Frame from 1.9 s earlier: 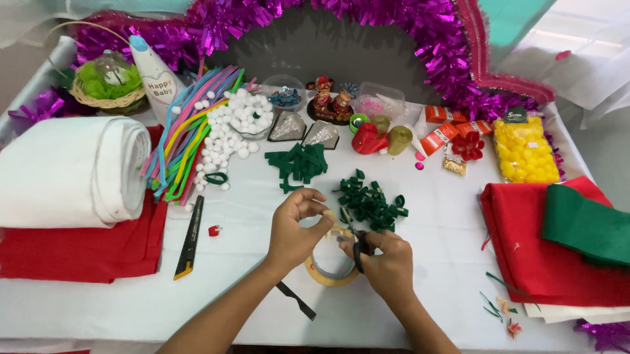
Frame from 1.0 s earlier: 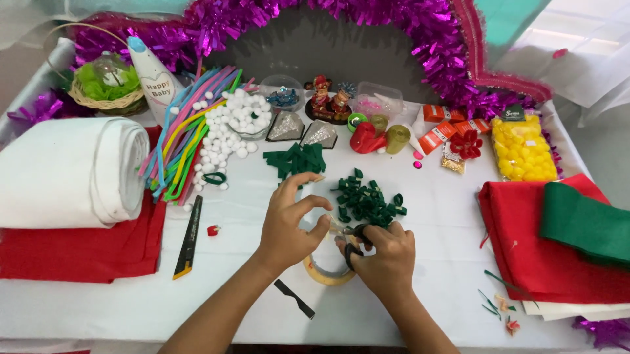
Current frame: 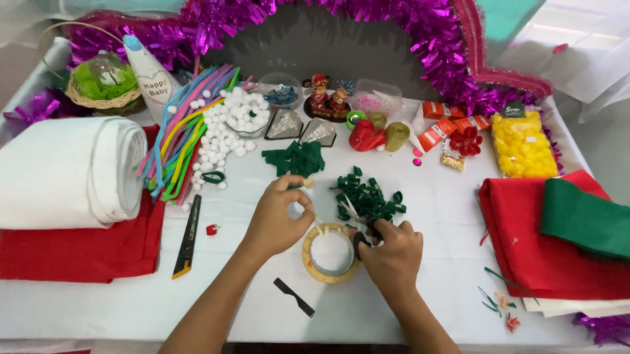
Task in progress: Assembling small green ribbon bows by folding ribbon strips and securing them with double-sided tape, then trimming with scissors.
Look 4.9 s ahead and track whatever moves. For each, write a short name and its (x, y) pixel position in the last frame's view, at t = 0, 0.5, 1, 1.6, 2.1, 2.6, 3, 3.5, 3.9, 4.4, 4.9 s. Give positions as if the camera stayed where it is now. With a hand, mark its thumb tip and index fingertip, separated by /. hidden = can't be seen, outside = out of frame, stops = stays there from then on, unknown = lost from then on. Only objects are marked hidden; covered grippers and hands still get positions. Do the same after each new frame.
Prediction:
black-handled scissors: (360, 225) (358, 227) (357, 229) (355, 230) (355, 231) (354, 231) (351, 236) (358, 246) (355, 233) (351, 235) (349, 236)
small piece of double-sided tape: (309, 183) (309, 202) (310, 204) (307, 196) (312, 196) (308, 199) (306, 201) (304, 198) (315, 195) (326, 203) (329, 205)
left hand: (310, 212)/(310, 215) (315, 231)/(311, 230) (313, 234)/(312, 235) (316, 214)/(307, 200) (320, 225)/(312, 197) (318, 233)/(313, 198) (317, 232)/(311, 199) (315, 230)/(310, 198) (316, 206)/(311, 187) (327, 206)/(315, 190) (331, 209)/(318, 193)
right hand: (358, 234)/(377, 246) (353, 236)/(368, 243) (349, 237)/(365, 244) (348, 238)/(364, 244) (347, 240)/(364, 246) (346, 240)/(364, 245) (348, 243)/(366, 247) (367, 253)/(370, 250) (340, 242)/(365, 250) (334, 244)/(357, 248) (332, 246)/(349, 248)

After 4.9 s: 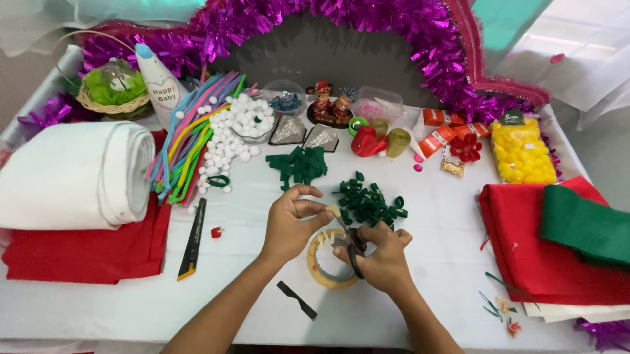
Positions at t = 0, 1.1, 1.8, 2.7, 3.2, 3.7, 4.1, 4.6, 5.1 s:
black-handled scissors: (351, 241) (353, 238) (353, 237) (353, 237) (353, 237) (350, 240) (349, 241) (373, 235) (370, 237)
small piece of double-sided tape: (333, 210) (331, 210) (333, 210) (334, 209) (334, 207) (314, 187) (309, 185) (331, 200) (339, 208)
thin sliver of tape: hidden hidden hidden hidden hidden (331, 220) (323, 225) (340, 230) (346, 238)
left hand: (334, 214)/(322, 198) (332, 213)/(319, 201) (333, 214)/(322, 202) (333, 213)/(322, 203) (329, 209)/(319, 200) (323, 208)/(323, 209) (314, 203)/(316, 202) (336, 221)/(336, 221) (335, 229)/(345, 235)
right hand: (335, 251)/(352, 253) (337, 245)/(356, 249) (340, 243)/(367, 254) (339, 240)/(363, 251) (344, 238)/(364, 251) (341, 240)/(359, 251) (350, 245)/(366, 254) (352, 238)/(356, 237) (349, 241)/(359, 244)

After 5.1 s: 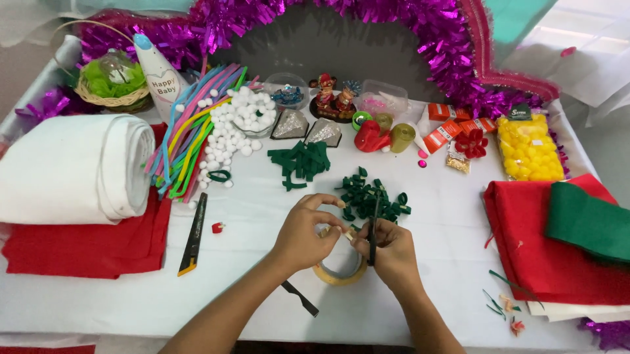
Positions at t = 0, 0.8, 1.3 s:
thin sliver of tape: (348, 235) (336, 234) (334, 235)
left hand: (338, 225)/(347, 232) (324, 227)/(341, 228) (320, 226)/(334, 233)

